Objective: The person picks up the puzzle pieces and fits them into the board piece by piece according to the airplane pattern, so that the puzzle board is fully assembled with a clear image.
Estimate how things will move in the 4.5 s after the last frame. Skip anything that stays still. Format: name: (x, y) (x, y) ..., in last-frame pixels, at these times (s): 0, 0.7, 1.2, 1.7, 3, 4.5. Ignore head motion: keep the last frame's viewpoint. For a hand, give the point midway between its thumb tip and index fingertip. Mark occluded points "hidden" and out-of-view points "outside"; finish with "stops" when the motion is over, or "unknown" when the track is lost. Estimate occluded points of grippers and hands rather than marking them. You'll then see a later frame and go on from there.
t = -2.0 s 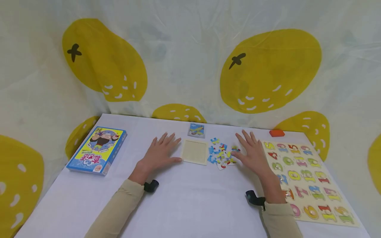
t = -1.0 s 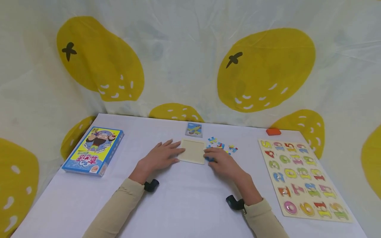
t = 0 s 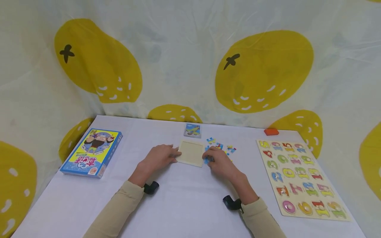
blue cloud corner puzzle piece: (207, 160) (207, 160) (207, 155) (209, 150) (186, 148) (185, 146)
right hand: (210, 162) (210, 162) (210, 157) (210, 152) (192, 144) (193, 146)

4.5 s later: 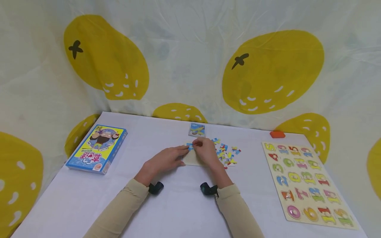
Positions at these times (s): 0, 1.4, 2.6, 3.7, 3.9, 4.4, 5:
blue sky edge puzzle piece: hidden (213, 151) (215, 152) (201, 148) (199, 147) stops
right hand: (197, 145) (216, 152) (217, 154) (208, 147) (206, 145) (202, 145) (202, 146)

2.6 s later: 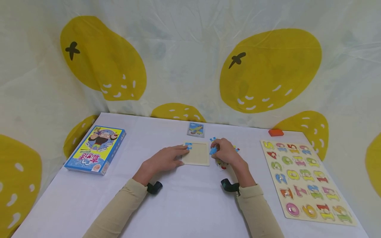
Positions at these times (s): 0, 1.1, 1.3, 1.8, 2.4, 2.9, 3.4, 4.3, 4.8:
blue sky edge puzzle piece: (213, 151) (200, 147) (197, 146) stops
right hand: (216, 153) (207, 146) (205, 145) (201, 144) (201, 145) (202, 146) (202, 147) (211, 142) (224, 141)

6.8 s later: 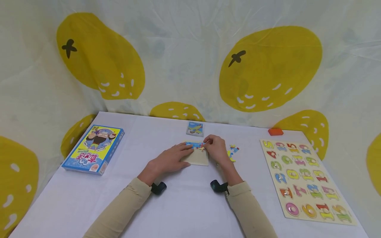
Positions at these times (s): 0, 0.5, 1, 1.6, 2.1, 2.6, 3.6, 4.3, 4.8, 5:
blue and yellow edge puzzle piece: (213, 140) (213, 140) (213, 140) (213, 140) (213, 140) (213, 140) (213, 141) (212, 144) (197, 151) (194, 151)
right hand: (207, 144) (206, 144) (206, 147) (206, 147) (207, 147) (214, 142) (218, 143) (217, 144) (206, 149) (201, 151)

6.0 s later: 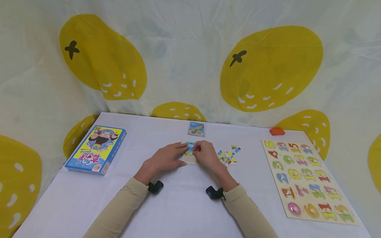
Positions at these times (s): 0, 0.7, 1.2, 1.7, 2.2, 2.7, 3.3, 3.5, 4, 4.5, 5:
yellow airplane center puzzle piece: (221, 154) (221, 154) (222, 154) (222, 154) (223, 154) (221, 156) (210, 152) (206, 154) (197, 154) stops
right hand: (196, 153) (198, 152) (203, 149) (220, 148) (225, 157) (226, 155) (217, 150) (212, 151) (202, 151) stops

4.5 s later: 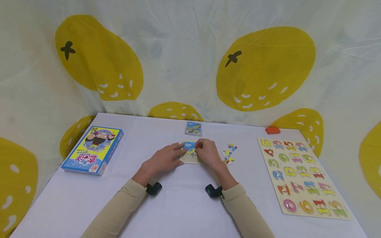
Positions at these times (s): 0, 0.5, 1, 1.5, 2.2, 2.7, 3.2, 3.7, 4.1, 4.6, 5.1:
yellow, blue and red puzzle piece: (232, 147) (232, 147) (232, 147) (232, 147) (232, 147) (232, 147) (232, 146) (232, 146) (231, 145) (219, 143) (203, 151)
right hand: (198, 149) (199, 149) (201, 149) (201, 149) (208, 146) (225, 141) (237, 146) (238, 147) (236, 146) (224, 142) (208, 147)

